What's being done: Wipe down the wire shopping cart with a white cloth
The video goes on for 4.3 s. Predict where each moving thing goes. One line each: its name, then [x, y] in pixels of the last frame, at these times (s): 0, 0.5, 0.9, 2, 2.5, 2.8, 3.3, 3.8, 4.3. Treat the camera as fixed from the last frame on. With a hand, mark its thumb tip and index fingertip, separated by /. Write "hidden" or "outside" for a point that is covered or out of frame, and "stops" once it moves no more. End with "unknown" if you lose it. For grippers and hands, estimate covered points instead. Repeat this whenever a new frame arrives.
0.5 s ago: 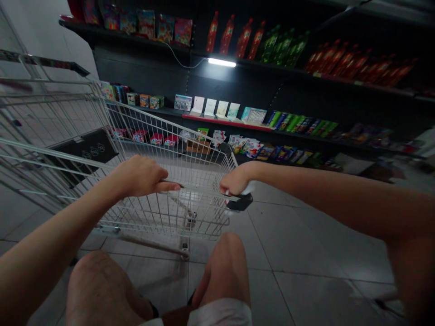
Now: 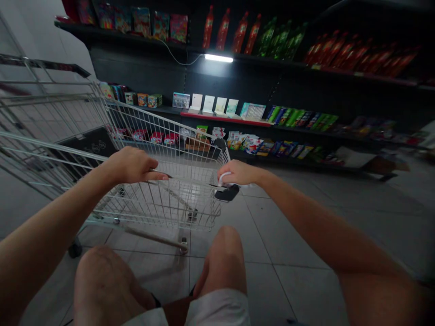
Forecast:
wire shopping cart: [126, 161] [132, 150] [141, 151] hidden [136, 149] stops
white cloth: [224, 178] [203, 170] [173, 211] [171, 171] [202, 149] [179, 195] [177, 201] [198, 200] [189, 156]
left hand: [167, 179]/[146, 176] [179, 154]/[171, 171] [189, 181]/[173, 185] unknown
right hand: [223, 181]/[222, 186] [208, 175]/[201, 169] [173, 219]/[167, 211] [180, 187]/[171, 175] [203, 164]/[197, 149] [178, 199]/[185, 183] [173, 211]/[175, 194] [196, 203]/[197, 187] [198, 170]/[190, 156]

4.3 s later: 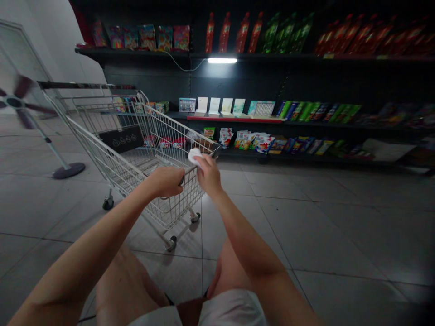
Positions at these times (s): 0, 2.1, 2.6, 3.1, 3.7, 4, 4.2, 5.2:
wire shopping cart: [145, 154] [142, 157] [142, 158] [142, 158] [143, 157] [147, 160] [149, 162] [162, 159]
white cloth: [195, 156] [208, 196] [208, 205] [180, 239] [215, 159] [217, 163] [219, 165] [210, 176]
left hand: [180, 185]/[180, 179] [172, 197]/[172, 190] [172, 198]/[172, 190] [172, 197]/[172, 188] [173, 199]/[174, 193] [166, 204]/[165, 199] [162, 205]/[160, 200] [187, 197]/[176, 179]
right hand: [204, 169]/[195, 156] [212, 192]/[216, 182] [208, 201]/[210, 194] [182, 234]/[180, 221] [216, 154]/[212, 159] [215, 158]/[212, 164] [215, 160]/[211, 165] unknown

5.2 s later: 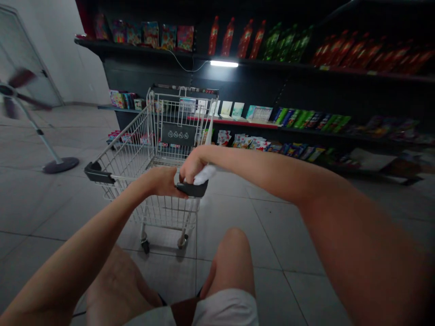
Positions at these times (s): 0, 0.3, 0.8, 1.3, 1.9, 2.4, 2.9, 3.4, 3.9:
wire shopping cart: [163, 158] [169, 157] [176, 158] [188, 157] [195, 155] [191, 155] [189, 157] [185, 157] [184, 156]
white cloth: [211, 177] [208, 181] [211, 169] [211, 182] [195, 206] [190, 222] [190, 210] [192, 194] [203, 152]
left hand: [187, 197]/[176, 179] [183, 197]/[168, 187] [178, 196]/[166, 187] [201, 191]/[193, 185] [207, 188]/[195, 192] [202, 188]/[189, 192] [196, 189]/[185, 192] [182, 195]/[178, 192] [180, 196]/[173, 195]

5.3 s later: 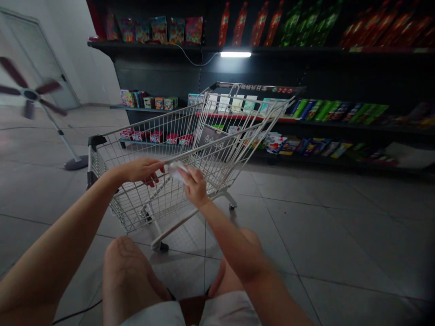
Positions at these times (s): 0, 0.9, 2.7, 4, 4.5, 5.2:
wire shopping cart: [187, 156] [186, 159] [186, 158] [181, 160] [179, 163] [174, 165]
white cloth: [177, 170] [186, 192] [173, 221] [246, 126] [189, 185] [172, 190]
left hand: [166, 164]/[164, 174] [169, 164]/[167, 174] [175, 166]/[172, 175] [156, 177]/[146, 183] [182, 158]/[175, 170] [174, 157]/[168, 171]
right hand: [183, 183]/[175, 173] [187, 200]/[183, 191] [172, 222]/[174, 207] [250, 137]/[244, 128] [193, 191]/[183, 187] [182, 201]/[173, 198]

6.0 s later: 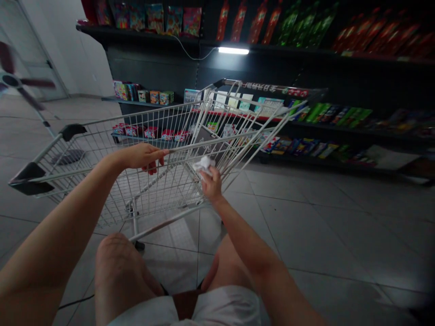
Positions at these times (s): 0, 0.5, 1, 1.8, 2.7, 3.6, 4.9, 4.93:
wire shopping cart: [169, 160] [169, 160] [163, 159] [155, 163] [153, 164] [153, 167] [156, 164] [155, 163]
white cloth: [203, 166] [230, 149] [259, 130] [243, 125] [320, 93] [209, 195] [228, 189] [231, 185]
left hand: [169, 153]/[163, 166] [168, 152]/[162, 167] [168, 153]/[161, 167] [153, 167]/[147, 172] [240, 142]/[229, 142] [220, 147]/[214, 141] [217, 153]/[211, 139] [218, 154]/[211, 139]
right hand: [204, 178]/[197, 172] [225, 164]/[224, 149] [251, 149]/[255, 130] [241, 147]/[235, 127] [290, 117]/[314, 86] [207, 207]/[207, 193] [227, 182]/[222, 175] [232, 176]/[226, 168]

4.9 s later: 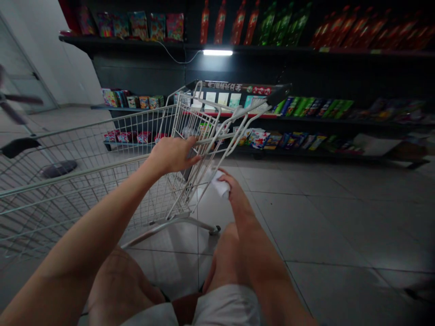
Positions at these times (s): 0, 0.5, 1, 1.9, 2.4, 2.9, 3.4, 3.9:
wire shopping cart: [139, 170] [140, 169] [134, 167] [108, 155] [108, 157] [103, 159] [106, 162] [118, 163]
white cloth: [220, 185] [237, 146] [224, 153] [225, 79] [165, 107] [166, 129] [168, 155] [142, 211]
left hand: [200, 156]/[193, 142] [206, 157]/[195, 141] [183, 147]/[172, 141] [179, 97]/[179, 117] [173, 108]/[182, 103] [172, 115]/[182, 111] [139, 114]/[155, 124] [159, 142]/[144, 129]
right hand: [219, 176]/[214, 169] [241, 141]/[239, 138] [230, 151]/[226, 141] [226, 111]/[217, 87] [175, 124]/[166, 114] unknown

